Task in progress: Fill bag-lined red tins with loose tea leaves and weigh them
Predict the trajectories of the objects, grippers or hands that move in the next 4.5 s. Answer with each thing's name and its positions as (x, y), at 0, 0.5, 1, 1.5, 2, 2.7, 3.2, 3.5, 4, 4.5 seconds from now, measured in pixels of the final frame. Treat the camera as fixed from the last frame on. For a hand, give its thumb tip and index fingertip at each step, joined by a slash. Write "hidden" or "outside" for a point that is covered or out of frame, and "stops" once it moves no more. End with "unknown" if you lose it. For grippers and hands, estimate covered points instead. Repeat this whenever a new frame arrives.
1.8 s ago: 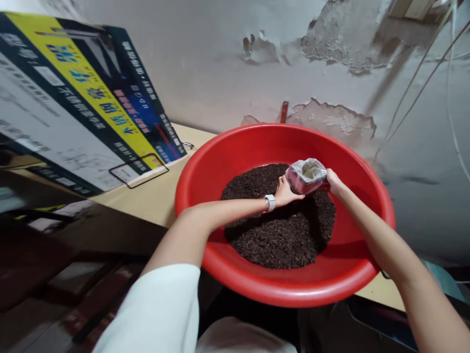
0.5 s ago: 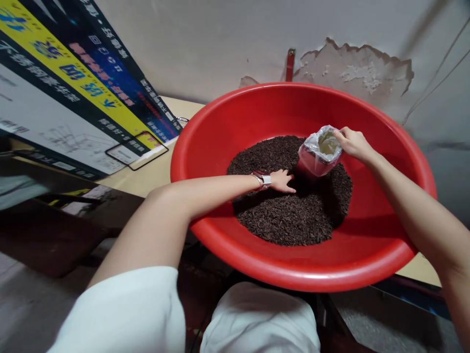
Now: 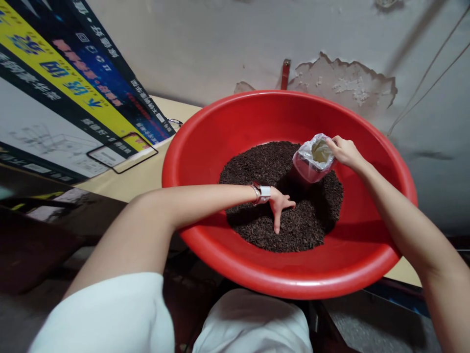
left hand: (274, 233)/(294, 210) (306, 207)/(318, 198) (337, 148)/(333, 136) (266, 161)/(263, 154) (269, 170)/(269, 165) (268, 224)/(276, 201) (274, 210)/(279, 195) (308, 162)/(309, 149) (332, 143)/(330, 134) (279, 187)/(278, 180)
right hand: (325, 139)/(328, 145) (350, 120)/(338, 135) (351, 119)/(340, 134) (349, 121)/(340, 135) (341, 125)/(336, 138) (340, 128)/(336, 138) (339, 127)/(336, 138) (341, 126)/(336, 137) (338, 127)/(335, 138) (335, 126)/(332, 137)

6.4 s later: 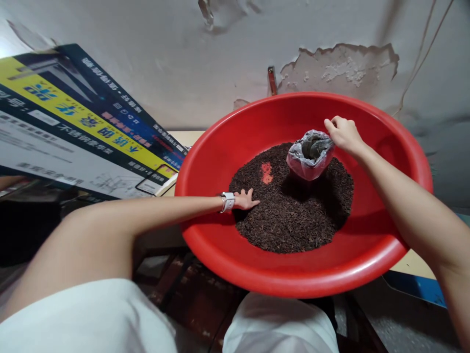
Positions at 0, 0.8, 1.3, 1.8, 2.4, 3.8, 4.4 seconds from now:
left hand: (262, 199)/(252, 189) (290, 206)/(286, 199) (327, 133)/(321, 126) (284, 197)/(276, 189) (301, 218)/(300, 212) (305, 247)/(313, 226) (325, 142)/(325, 135)

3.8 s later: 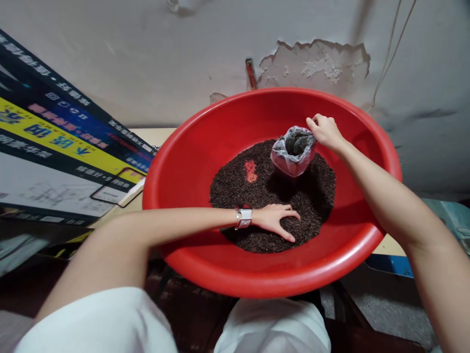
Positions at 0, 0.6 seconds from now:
left hand: (294, 244)/(300, 222) (308, 138)/(307, 132)

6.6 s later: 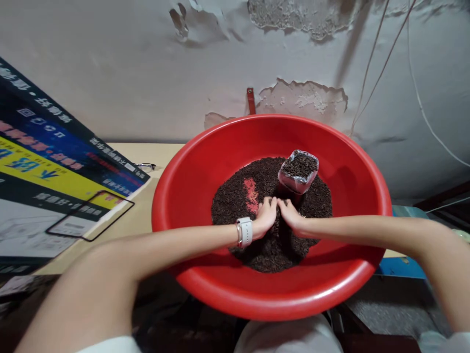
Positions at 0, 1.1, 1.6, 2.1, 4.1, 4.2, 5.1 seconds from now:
red tin lined with plastic bag: (297, 174) (297, 174) (297, 174) (297, 174) (278, 159) (285, 159) (289, 151)
left hand: (273, 198)/(275, 199) (320, 157)/(313, 147) (322, 164)/(315, 154) (324, 177)/(319, 164) (257, 189)/(248, 158) (250, 189)/(239, 156) (246, 179)/(232, 149)
right hand: (279, 193)/(279, 198) (323, 131)/(315, 142) (328, 128)/(318, 138) unknown

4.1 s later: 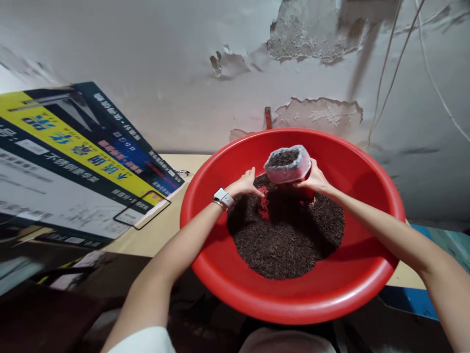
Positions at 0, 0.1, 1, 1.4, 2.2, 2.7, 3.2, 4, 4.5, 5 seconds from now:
red tin lined with plastic bag: (287, 169) (294, 169) (298, 162) (293, 159) (283, 174) (276, 170) (279, 170) (281, 171) (276, 168) (276, 166)
left hand: (266, 196)/(261, 167) (261, 195)/(254, 166) (258, 187)/(248, 159) (258, 188)/(248, 159) (282, 191)/(274, 168) (279, 185)/(263, 170) (280, 188)/(266, 169) (280, 188)/(266, 171) (279, 184)/(263, 169) (277, 183)/(261, 167)
right hand: (292, 185)/(303, 158) (294, 180)/(308, 158) (293, 175)/(314, 157) (292, 177)/(312, 157) (303, 198)/(307, 177) (309, 201)/(321, 193) unknown

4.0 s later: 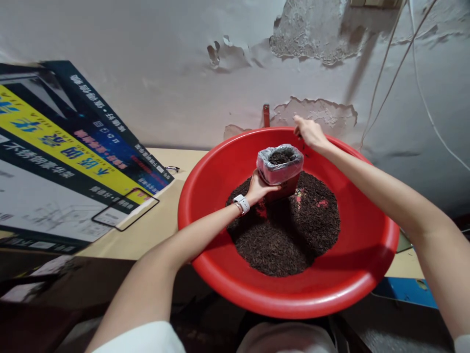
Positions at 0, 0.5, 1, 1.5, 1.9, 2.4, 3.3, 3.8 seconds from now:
red tin lined with plastic bag: (281, 170) (276, 167) (276, 165) (277, 162) (280, 164) (283, 170) (282, 165) (271, 158)
left hand: (280, 187)/(266, 170) (279, 183)/(263, 168) (277, 182)/(260, 166) (277, 181)/(260, 165) (280, 184)/(264, 166) (283, 187)/(267, 167) (282, 184)/(265, 166) (275, 175)/(255, 158)
right hand: (295, 116)/(294, 135) (309, 192)/(320, 184) (293, 212)/(304, 199) unknown

